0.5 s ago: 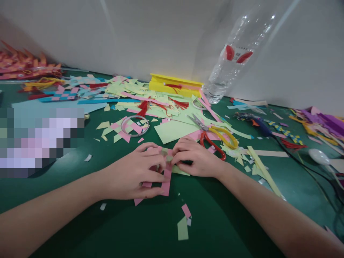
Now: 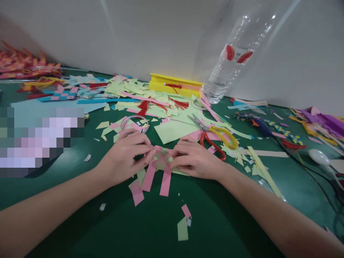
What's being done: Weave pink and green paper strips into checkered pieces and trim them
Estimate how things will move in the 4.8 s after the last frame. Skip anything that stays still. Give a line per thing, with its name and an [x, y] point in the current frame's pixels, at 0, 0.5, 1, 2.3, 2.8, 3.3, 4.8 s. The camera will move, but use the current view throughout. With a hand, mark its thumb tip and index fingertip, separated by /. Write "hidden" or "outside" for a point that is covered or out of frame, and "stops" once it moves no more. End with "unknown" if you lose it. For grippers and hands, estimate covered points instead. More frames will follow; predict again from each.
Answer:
pink and green woven paper piece: [162, 161] [162, 160] [162, 159] [161, 168] [161, 169] [161, 169] [158, 154]
left hand: [153, 150]/[148, 161] [155, 153]/[153, 157] [159, 160]/[159, 147] [158, 155]/[161, 154] [159, 156]/[160, 156] [159, 157]/[161, 156] [161, 152]/[159, 144]
right hand: [175, 163]/[171, 169] [171, 177]/[174, 176] [173, 153]/[172, 150] [167, 157]/[164, 151] [166, 159]/[162, 158] [166, 159]/[162, 158] [171, 150]/[171, 142]

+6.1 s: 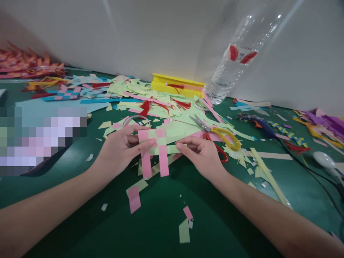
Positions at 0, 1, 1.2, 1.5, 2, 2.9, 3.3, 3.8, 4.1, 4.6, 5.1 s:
pink and green woven paper piece: [153, 142] [156, 147] [156, 150] [153, 158] [153, 160] [156, 167] [157, 171] [157, 172] stops
left hand: [156, 142]/[151, 131] [164, 156]/[160, 146] [166, 158]/[161, 147] [163, 154]/[160, 148] [162, 152]/[161, 151] [163, 157]/[162, 156] [164, 163]/[165, 162] [164, 163]/[165, 164] [164, 165]/[165, 166] [160, 156]/[163, 156] [162, 158]/[163, 161]
right hand: [176, 148]/[175, 145] [180, 147]/[178, 135] [177, 148]/[175, 146] [173, 154]/[171, 154] [173, 155]/[168, 156] [168, 161]/[169, 163] [167, 164]/[165, 168] [167, 166]/[164, 170] [166, 166]/[165, 170] [168, 162]/[169, 166] [167, 164]/[165, 166]

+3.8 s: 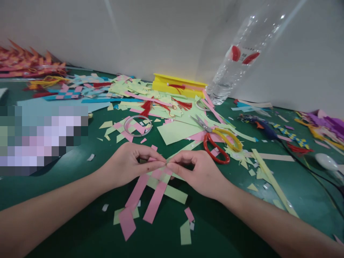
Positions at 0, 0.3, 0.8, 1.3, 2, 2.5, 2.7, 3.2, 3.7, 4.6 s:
pink and green woven paper piece: [159, 173] [158, 173] [160, 171] [160, 174] [165, 165] [165, 168] [163, 164] [160, 156] [179, 135] [157, 148]
left hand: [165, 164]/[167, 165] [165, 165]/[167, 167] [162, 156]/[164, 157] [163, 159]/[164, 161] [163, 154]/[166, 146] [163, 154]/[163, 152] [162, 151]/[162, 148] [158, 143]/[157, 138] [139, 130]/[149, 148] [146, 144]/[135, 159]
right hand: [168, 167]/[166, 171] [168, 167]/[166, 171] [170, 163]/[170, 167] [169, 165]/[167, 167] [172, 156]/[173, 160] [171, 158]/[172, 162] [173, 154]/[173, 155] [172, 157]/[171, 160] [188, 147]/[187, 155] [193, 142]/[189, 130]

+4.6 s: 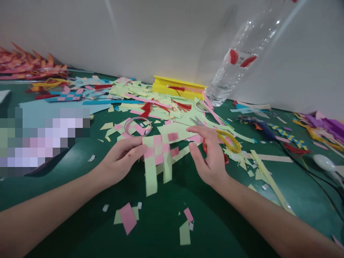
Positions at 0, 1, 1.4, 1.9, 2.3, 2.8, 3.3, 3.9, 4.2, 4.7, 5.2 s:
pink and green woven paper piece: [157, 149] [161, 165] [160, 169] [161, 171] [162, 168] [165, 153] [164, 153] [166, 159] [163, 156] stops
left hand: [146, 145]/[135, 160] [163, 155]/[163, 150] [163, 158]/[164, 156] [163, 162]/[165, 162] [165, 157]/[165, 146] [165, 158]/[159, 142] [163, 155]/[158, 144] [166, 157]/[154, 167] [162, 155]/[152, 166] [161, 153]/[157, 157] [161, 150]/[159, 152]
right hand: [192, 143]/[188, 131] [175, 158]/[171, 156] [173, 160]/[171, 160] [171, 163]/[171, 166] [172, 162]/[173, 164] [178, 149]/[178, 152] [175, 156]/[177, 153] [180, 163]/[179, 163] [187, 160]/[185, 166] [211, 141]/[220, 133] [211, 141]/[216, 132]

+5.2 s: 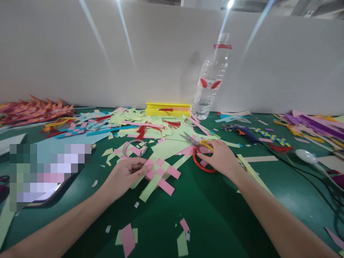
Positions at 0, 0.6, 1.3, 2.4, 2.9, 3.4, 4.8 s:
pink and green woven paper piece: [157, 170] [155, 166] [157, 169] [161, 174] [161, 172] [177, 155] [174, 187]
left hand: [154, 167]/[153, 169] [151, 166]/[148, 155] [158, 172]/[152, 155] [159, 177]/[156, 155] [158, 176]/[157, 154] [153, 172]/[156, 165] [157, 181]/[165, 168]
right hand: [199, 152]/[204, 143] [177, 168]/[174, 174] [174, 182]/[172, 165] [171, 181]/[170, 182] [177, 167]/[177, 158] [192, 150]/[189, 151] [237, 135]/[252, 134]

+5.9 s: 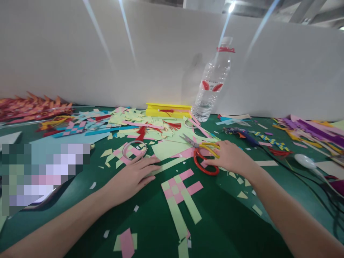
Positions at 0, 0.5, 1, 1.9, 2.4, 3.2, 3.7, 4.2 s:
pink and green woven paper piece: [174, 190] [174, 190] [174, 190] [174, 190] [174, 191] [166, 181] stops
scissors with red and yellow handles: [203, 150] [203, 149] [200, 131] [186, 136] stops
left hand: [153, 176]/[162, 170] [151, 172]/[159, 167] [152, 170]/[156, 160] [157, 178]/[162, 163] [162, 201]/[176, 189] [158, 192]/[173, 180] [157, 190]/[170, 185] [158, 193]/[172, 187]
right hand: [202, 161]/[215, 149] [208, 146]/[211, 143] [212, 122]/[217, 127] [194, 136]/[193, 126] [185, 200]/[182, 196] [199, 165]/[192, 161] [234, 135]/[251, 133] [236, 135]/[249, 136]

